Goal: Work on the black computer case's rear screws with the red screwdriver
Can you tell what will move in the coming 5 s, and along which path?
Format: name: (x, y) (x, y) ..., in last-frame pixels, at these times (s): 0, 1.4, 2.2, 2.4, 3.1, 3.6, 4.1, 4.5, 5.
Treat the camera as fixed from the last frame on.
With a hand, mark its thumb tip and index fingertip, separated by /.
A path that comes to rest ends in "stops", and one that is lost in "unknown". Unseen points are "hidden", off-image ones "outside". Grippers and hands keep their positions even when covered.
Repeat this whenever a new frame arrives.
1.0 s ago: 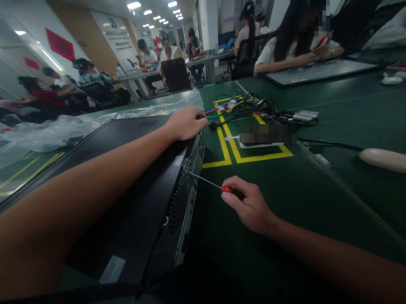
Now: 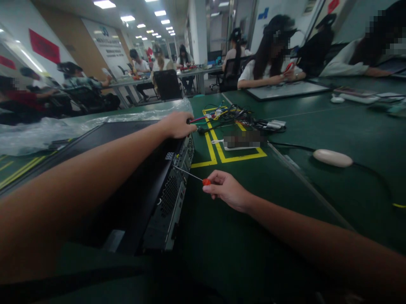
left hand: (195, 128)/(194, 122) (194, 125)/(193, 124) (194, 124)/(193, 127) (194, 125)/(192, 126) (194, 123)/(186, 116) (191, 131)/(189, 118) (190, 129)/(190, 119) (189, 128)/(189, 121) (202, 147)/(198, 145)
right hand: (200, 190)/(208, 185) (200, 194)/(206, 184) (200, 192)/(206, 185) (201, 188)/(204, 185) (202, 186)/(205, 188) (203, 190)/(209, 187) (207, 184)/(209, 182) (204, 190)/(209, 183) (207, 186)/(207, 181)

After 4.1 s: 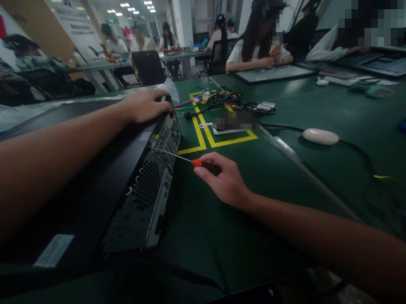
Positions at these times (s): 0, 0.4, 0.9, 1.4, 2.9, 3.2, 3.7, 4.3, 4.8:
left hand: (172, 106)/(173, 97) (172, 105)/(171, 99) (188, 127)/(183, 127) (188, 127)/(191, 129) stops
right hand: (194, 168)/(197, 166) (192, 175)/(197, 167) (194, 170)/(195, 165) (194, 171)/(197, 166) (195, 172)/(198, 167) stops

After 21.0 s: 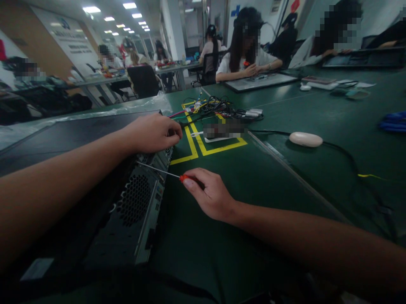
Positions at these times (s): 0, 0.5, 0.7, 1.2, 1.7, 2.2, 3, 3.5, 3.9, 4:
right hand: (182, 181)/(182, 182) (181, 186)/(187, 180) (181, 186)/(186, 181) (183, 183)/(184, 182) (182, 187)/(186, 180) (182, 185)/(186, 180) (182, 184)/(184, 182) (179, 191)/(185, 180) (181, 187)/(186, 181) (181, 188)/(185, 181)

